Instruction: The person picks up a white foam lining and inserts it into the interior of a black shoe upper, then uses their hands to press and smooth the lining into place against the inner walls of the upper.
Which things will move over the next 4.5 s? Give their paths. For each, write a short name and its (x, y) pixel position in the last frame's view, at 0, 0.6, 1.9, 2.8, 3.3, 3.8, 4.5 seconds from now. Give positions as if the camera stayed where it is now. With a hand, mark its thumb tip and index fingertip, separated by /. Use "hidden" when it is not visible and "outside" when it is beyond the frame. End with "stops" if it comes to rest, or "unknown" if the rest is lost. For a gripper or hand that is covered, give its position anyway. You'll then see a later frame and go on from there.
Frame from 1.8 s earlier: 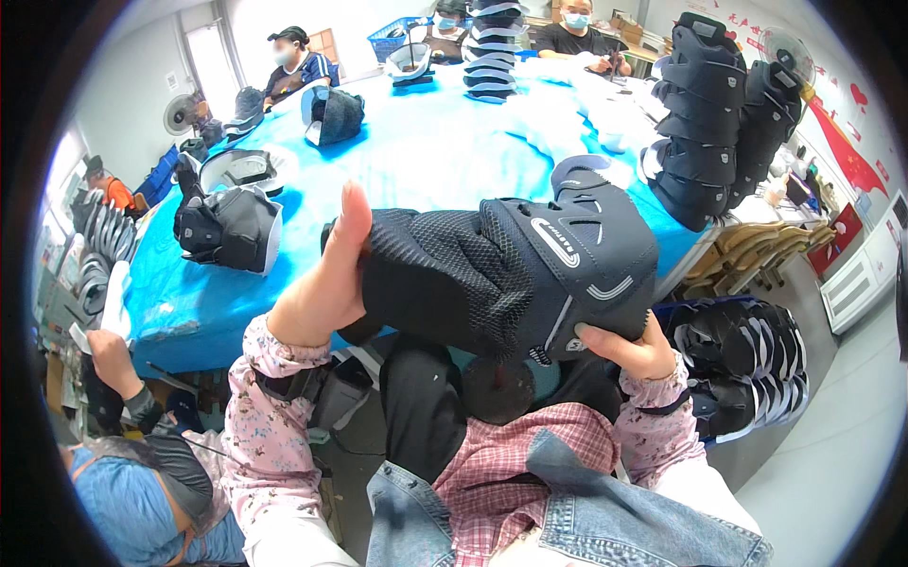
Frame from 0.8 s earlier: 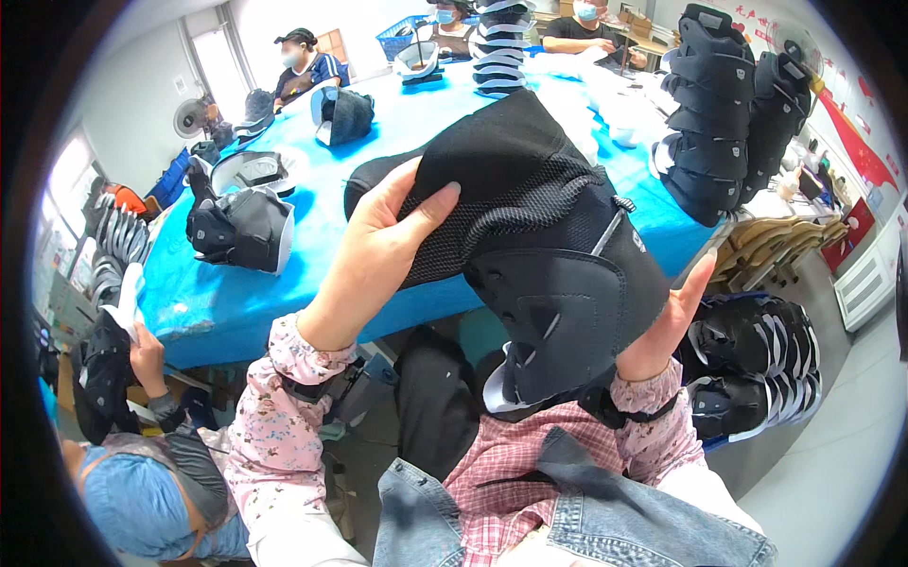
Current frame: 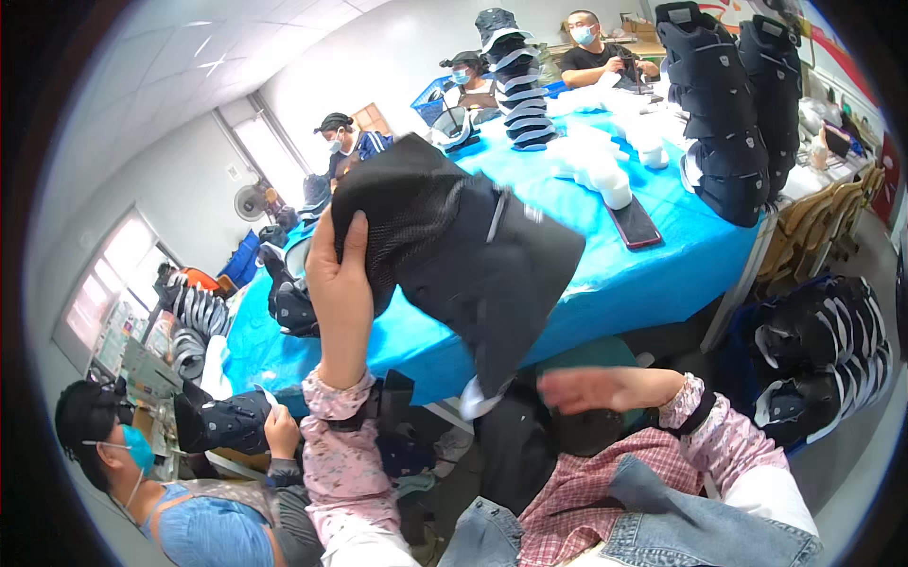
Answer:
black shoe upper: (461, 255) (553, 277) (555, 335) (584, 289) (573, 296) (626, 274) (591, 286)
left hand: (374, 213)/(372, 194) (504, 277)/(488, 279) (502, 307)/(532, 296) (532, 460)/(569, 348) (529, 357)/(544, 341) (394, 352)/(373, 308) (559, 245)/(521, 233)
right hand: (618, 406)/(556, 378) (645, 305)/(617, 285) (723, 327)/(653, 311) (720, 364)/(686, 306) (703, 365)/(665, 301) (745, 321)/(718, 298) (710, 355)/(665, 298)

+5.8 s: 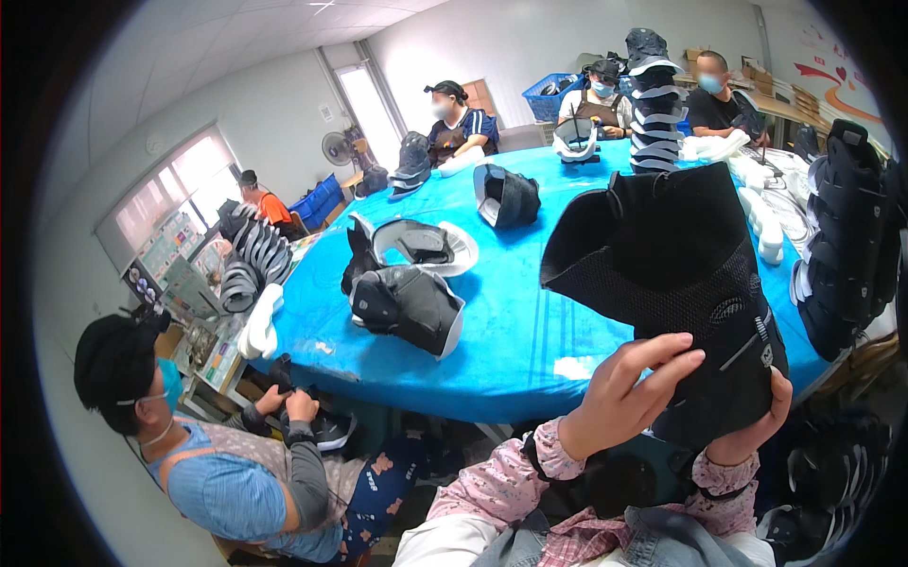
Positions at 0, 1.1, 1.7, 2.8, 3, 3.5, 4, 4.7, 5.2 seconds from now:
black shoe upper: (688, 298) (691, 306) (694, 279) (716, 290) (705, 297) (679, 347) (637, 381) (644, 428) (624, 411)
left hand: (674, 369)/(693, 351) (653, 262)/(645, 224) (679, 324)/(644, 265) (660, 275)/(638, 215) (639, 265)/(639, 234) (608, 359)/(649, 326) (601, 379)/(611, 367) (594, 382)/(606, 376) (619, 380)/(628, 378)
right hand: (773, 383)/(758, 355) (763, 375)/(749, 340) (753, 326)/(737, 308) (754, 378)/(751, 336) (771, 383)/(753, 343) (721, 414)/(713, 373) (734, 417)/(711, 373) (760, 421)/(723, 370) (743, 431)/(694, 379)

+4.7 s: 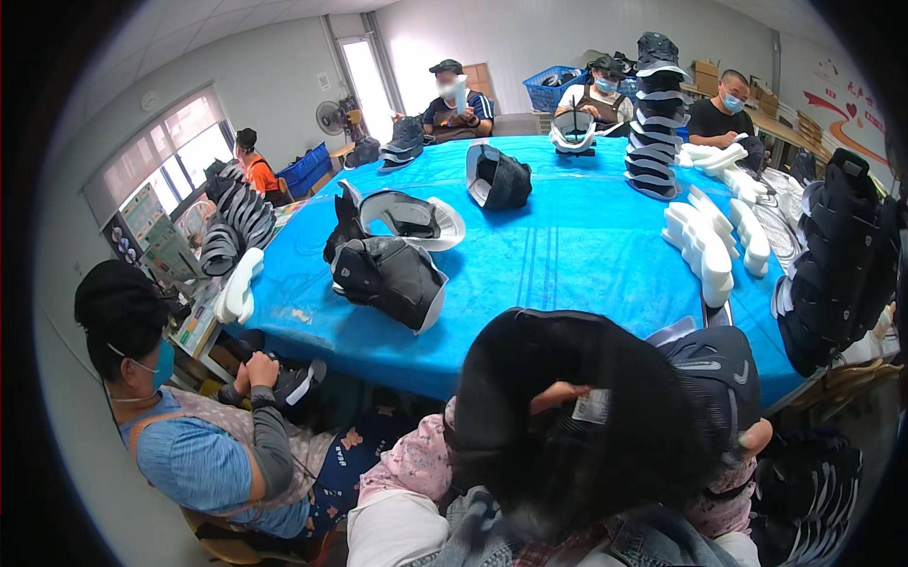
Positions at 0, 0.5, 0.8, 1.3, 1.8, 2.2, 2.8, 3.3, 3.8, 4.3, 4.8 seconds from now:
black shoe upper: (624, 418) (604, 400) (574, 429) (609, 404) (580, 422) (678, 281) (691, 323) (716, 322) (705, 318) (657, 306) (658, 350)
left hand: (577, 368)/(588, 364) (601, 370)/(609, 369) (581, 331)/(598, 347) (600, 344)/(617, 359) (585, 368)/(598, 373) (437, 246)/(454, 229) (693, 236)/(676, 213) (696, 357)/(687, 288) (691, 345)/(678, 329) (684, 277)/(636, 273) (648, 269)/(624, 299)
right hand: (740, 421)/(706, 368) (724, 428)/(677, 373) (651, 483)/(626, 450) (721, 404)/(685, 374) (699, 426)/(662, 411) (708, 371)/(711, 361) (716, 395)/(704, 364) (713, 365)/(708, 339) (714, 342)/(706, 317) (704, 364)/(671, 324) (729, 347)/(706, 343)

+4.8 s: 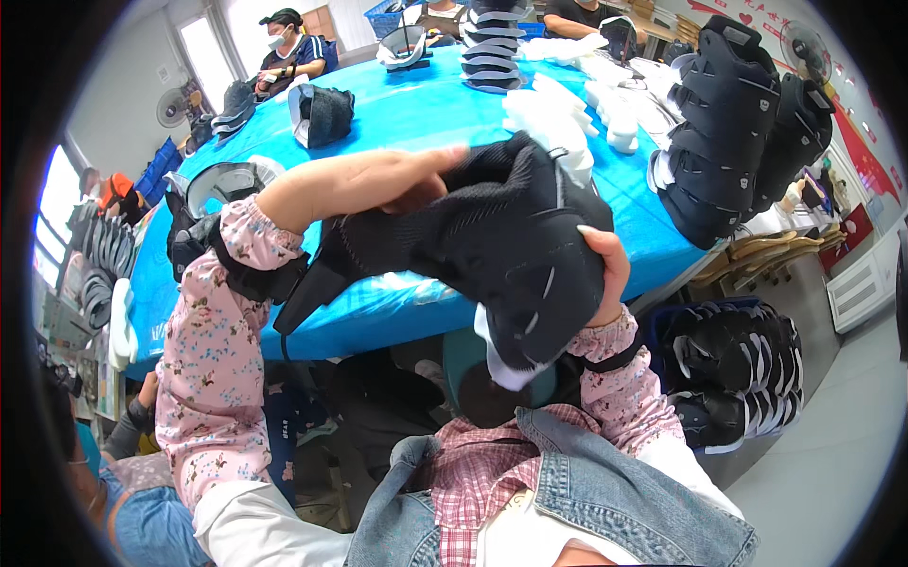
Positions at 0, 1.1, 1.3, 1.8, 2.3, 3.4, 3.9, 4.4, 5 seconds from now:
black shoe upper: (497, 248) (506, 222) (511, 209) (520, 221) (493, 191) (416, 202) (423, 189) (415, 203) (409, 199)
left hand: (454, 157)/(444, 199) (504, 220)/(506, 187) (508, 242)/(502, 192) (522, 272)/(492, 213) (482, 262)/(465, 232) (403, 249)/(405, 226) (410, 241)/(405, 217) (407, 244)/(405, 214) (407, 236)/(398, 222)
right hand: (593, 229)/(559, 228) (572, 239)/(534, 231) (580, 236)/(541, 224) (562, 251)/(531, 247) (520, 252)/(527, 220) (432, 262)/(450, 234) (419, 250)/(430, 227) (422, 245)/(437, 228) (409, 245)/(423, 221)

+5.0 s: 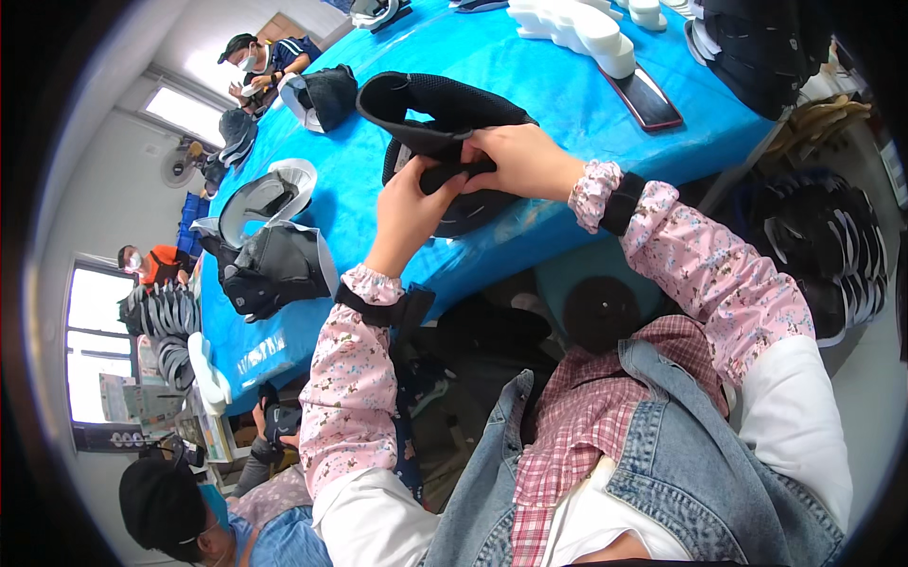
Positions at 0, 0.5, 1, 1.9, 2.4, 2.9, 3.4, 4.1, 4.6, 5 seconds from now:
black shoe upper: (447, 142) (442, 147) (454, 137) (467, 138) (437, 120) (552, 112) (559, 98) (610, 74) (640, 83) (641, 99)
left hand: (460, 180)/(445, 169) (445, 175)/(435, 173) (471, 181)/(450, 177) (506, 204)/(491, 180) (489, 202)/(463, 171) (464, 175)/(466, 146) (460, 71)/(489, 46) (468, 5)/(461, 4) (566, 76)/(525, 58) (632, 158)/(588, 96)
right hand: (466, 189)/(471, 159) (495, 187)/(482, 160) (498, 166)/(496, 148) (512, 169)/(506, 154) (629, 115)/(598, 107) (653, 127)/(601, 106) (660, 175)/(590, 120) (716, 195)/(650, 98) (736, 139)/(697, 123) (715, 145)/(665, 119)

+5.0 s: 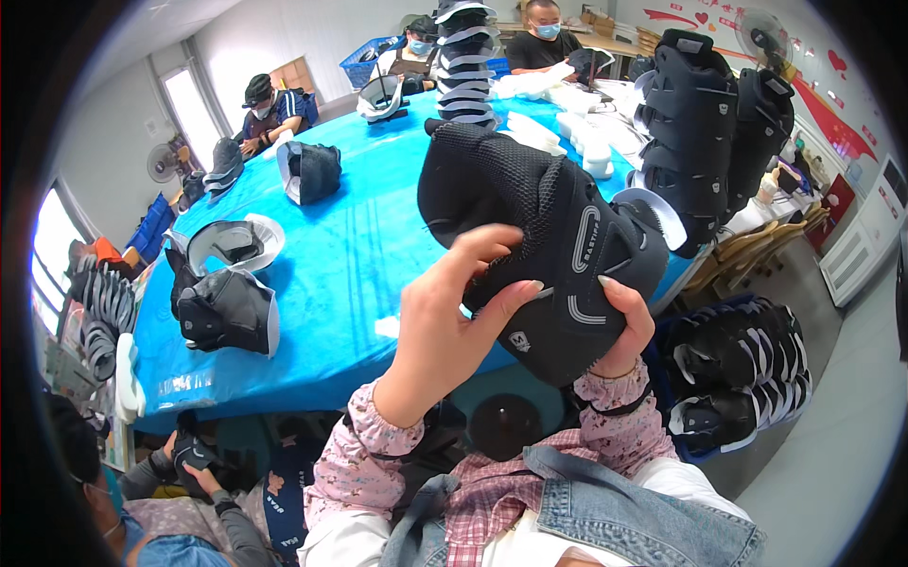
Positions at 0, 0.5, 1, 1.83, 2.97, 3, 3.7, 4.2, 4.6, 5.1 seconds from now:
black shoe upper: (550, 248) (540, 268) (532, 271) (438, 253) (432, 269) (436, 267) (451, 268) (434, 256) stops
left hand: (533, 291)/(510, 244) (537, 315)/(502, 273) (537, 326)/(514, 288) (450, 310)/(443, 290) (420, 271)/(436, 271) (420, 270)/(435, 272) (446, 271)/(439, 273) (420, 287)/(423, 288) (426, 312)/(417, 299) (443, 310)/(436, 282)
right hand: (605, 284)/(569, 264) (591, 306)/(572, 258) (568, 308)/(566, 261) (480, 298)/(462, 272) (457, 309)/(454, 297) (455, 309)/(453, 298) (487, 288)/(479, 279) (461, 308)/(461, 284) (459, 303)/(469, 284) (454, 301)/(468, 284)

